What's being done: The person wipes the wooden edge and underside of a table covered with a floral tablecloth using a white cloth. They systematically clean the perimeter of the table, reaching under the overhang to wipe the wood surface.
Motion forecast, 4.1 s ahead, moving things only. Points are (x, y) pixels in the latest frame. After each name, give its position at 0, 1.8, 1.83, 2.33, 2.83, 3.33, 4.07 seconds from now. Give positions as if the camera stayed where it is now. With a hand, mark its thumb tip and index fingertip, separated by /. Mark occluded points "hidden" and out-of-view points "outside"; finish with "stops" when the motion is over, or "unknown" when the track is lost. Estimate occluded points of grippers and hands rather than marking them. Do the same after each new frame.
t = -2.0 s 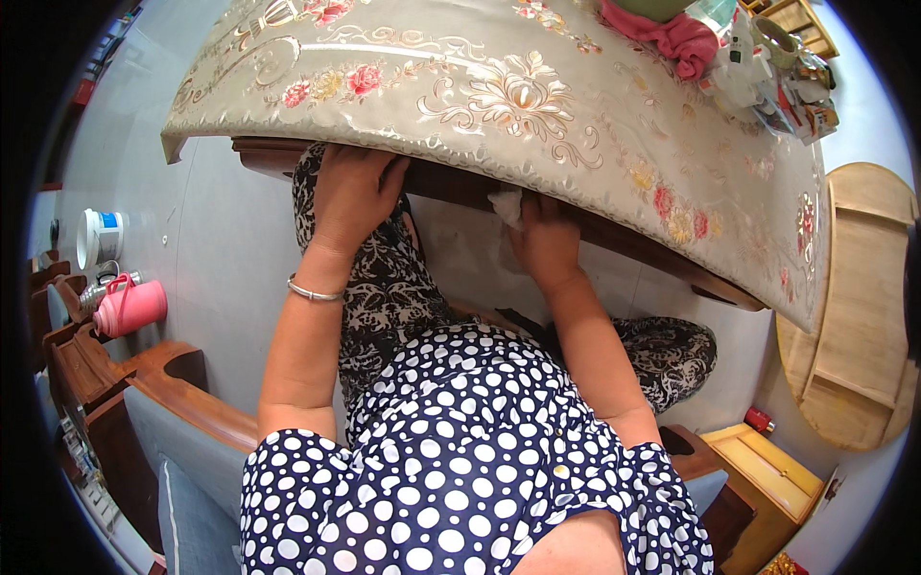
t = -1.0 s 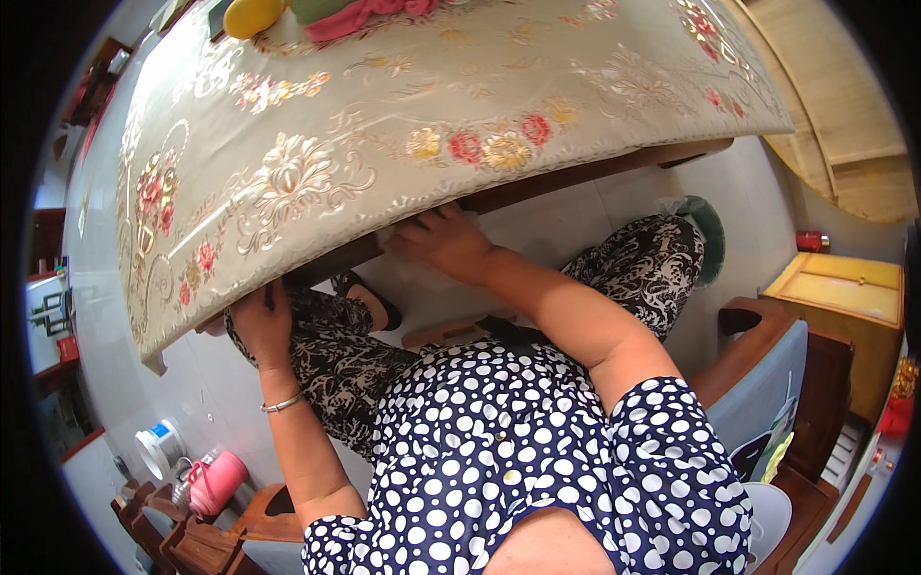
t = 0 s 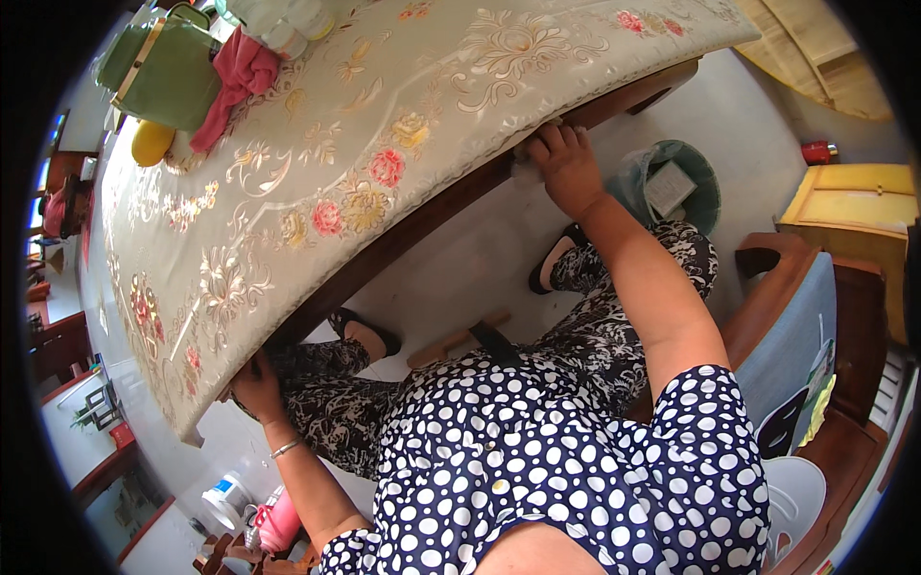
white wiping cloth: (525, 167) (536, 160) (542, 157) (522, 174) (503, 190) (409, 240) (334, 296)
left hand: (256, 349)/(248, 343) (260, 348)/(252, 339) (260, 347)/(252, 340) (273, 344)/(263, 341) (272, 339)/(260, 327) (269, 341)/(255, 329) (265, 341)/(255, 334)
right hand: (539, 161)/(527, 149) (541, 155)/(528, 139) (553, 149)/(541, 131) (524, 180)/(499, 157) (524, 192)/(492, 155) (434, 239)/(406, 233) (350, 300)/(336, 289)

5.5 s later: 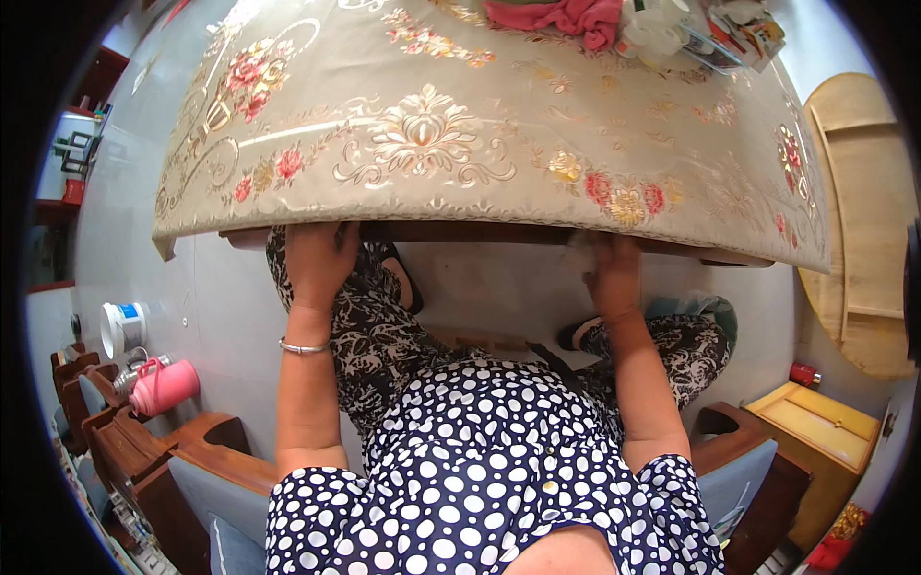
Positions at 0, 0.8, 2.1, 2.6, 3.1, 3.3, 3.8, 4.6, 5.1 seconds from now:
white wiping cloth: (580, 252) (451, 228) (536, 233) (402, 249) (519, 228) (577, 237) (664, 244) (436, 237) (497, 229)
right hand: (582, 265)/(578, 227) (470, 250)/(454, 227) (551, 248)/(543, 230) (416, 243)/(410, 223) (532, 248)/(522, 231) (587, 247)/(580, 232) (678, 253)/(681, 238) (446, 246)/(439, 223) (517, 247)/(504, 222)

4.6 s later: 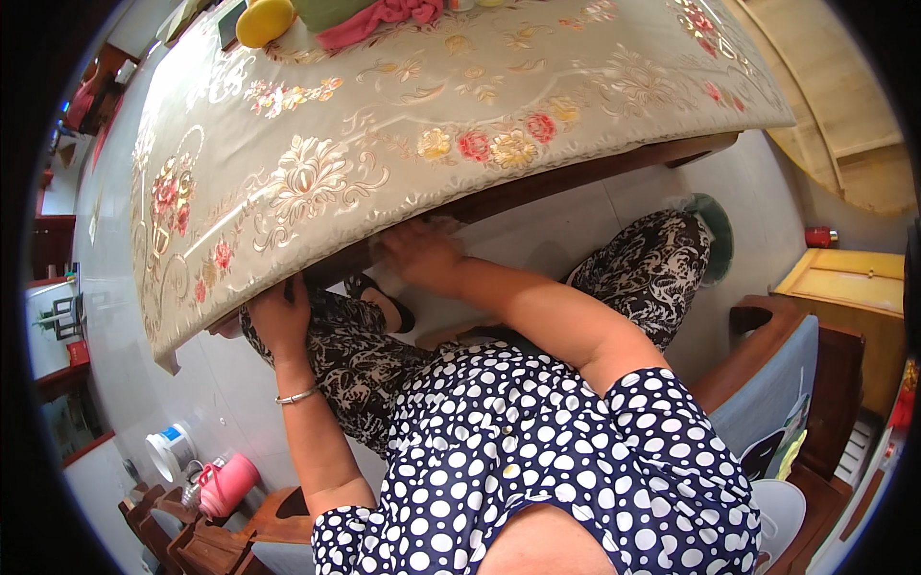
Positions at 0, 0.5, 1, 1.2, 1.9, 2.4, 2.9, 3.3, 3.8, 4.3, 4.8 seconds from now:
white wiping cloth: (383, 259) (429, 228) (572, 180) (604, 168) (423, 235) (393, 245) (501, 198) (581, 178) (520, 204) (412, 244) (418, 251)
right hand: (395, 263)/(381, 246) (456, 235)/(433, 218) (582, 178)/(575, 165) (617, 175)/(613, 152) (440, 245)/(426, 230) (420, 253)/(397, 238) (521, 205)/(509, 193) (601, 174)/(595, 155) (539, 203)/(530, 188) (424, 250)/(413, 235) (426, 239)/(415, 225)

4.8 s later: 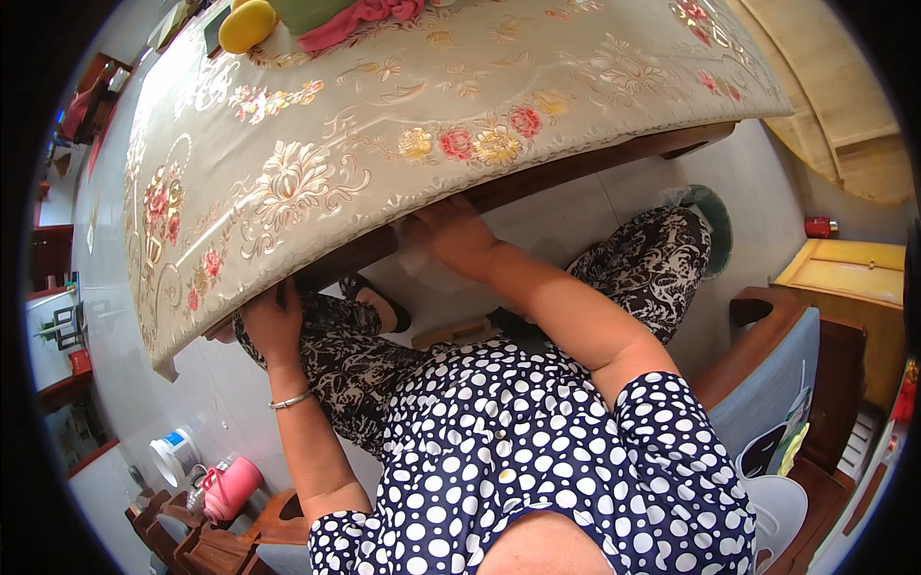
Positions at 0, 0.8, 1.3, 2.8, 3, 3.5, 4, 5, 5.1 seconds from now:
white wiping cloth: (410, 250) (604, 157) (482, 202) (607, 159) (587, 169) (465, 216) (356, 286) (588, 174) (606, 167)
right hand: (419, 238)/(407, 224) (612, 167)/(616, 143) (501, 210)/(490, 197) (623, 186)/(616, 161) (604, 175)/(601, 155) (483, 221)/(472, 206) (354, 274)/(343, 250) (607, 185)/(588, 162) (625, 182)/(610, 163)

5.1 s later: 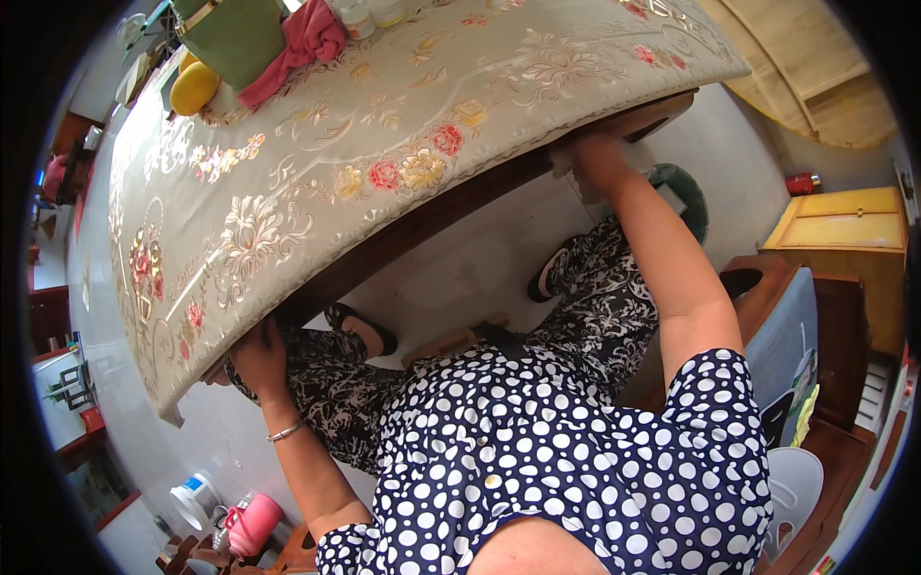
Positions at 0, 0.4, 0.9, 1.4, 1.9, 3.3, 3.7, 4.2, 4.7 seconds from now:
white wiping cloth: (563, 162) (530, 181) (391, 251) (318, 322) (431, 217) (402, 240) (332, 305) (373, 251) (474, 190)
right hand: (584, 174)/(567, 158) (547, 176)/(537, 158) (407, 261)/(392, 244) (310, 303)/(304, 282) (445, 216)/(437, 199) (413, 245)/(407, 231) (334, 295)/(323, 270) (392, 260)/(373, 247) (489, 190)/(478, 177)

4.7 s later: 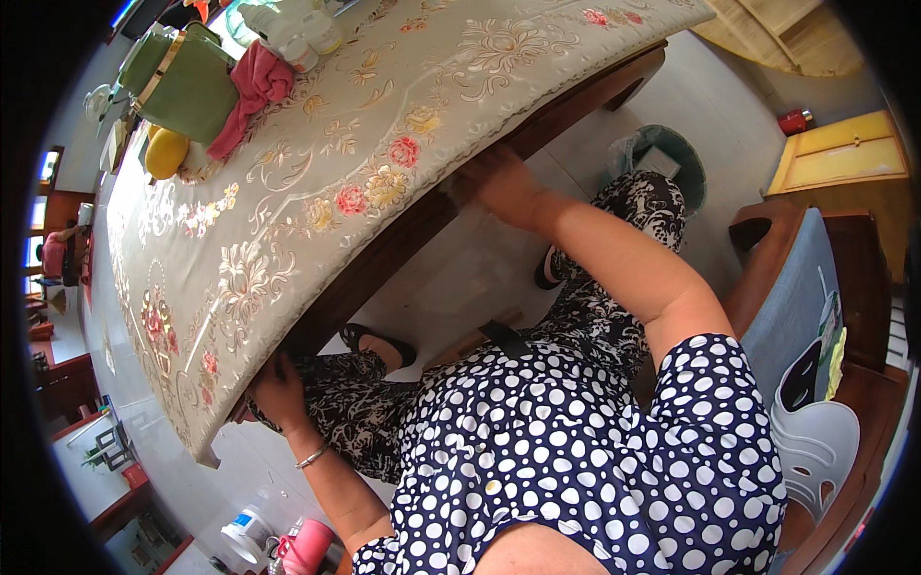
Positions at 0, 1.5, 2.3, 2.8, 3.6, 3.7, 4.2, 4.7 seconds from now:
white wiping cloth: (456, 191) (335, 322) (492, 176) (543, 138) (440, 229) (423, 243) (349, 301) (406, 244)
right hand: (471, 189)/(458, 178) (349, 315)/(325, 302) (501, 168)/(490, 157) (539, 132)/(550, 105) (453, 221)/(443, 210) (436, 235)/(427, 227) (358, 303)/(347, 288) (409, 238)/(400, 227)

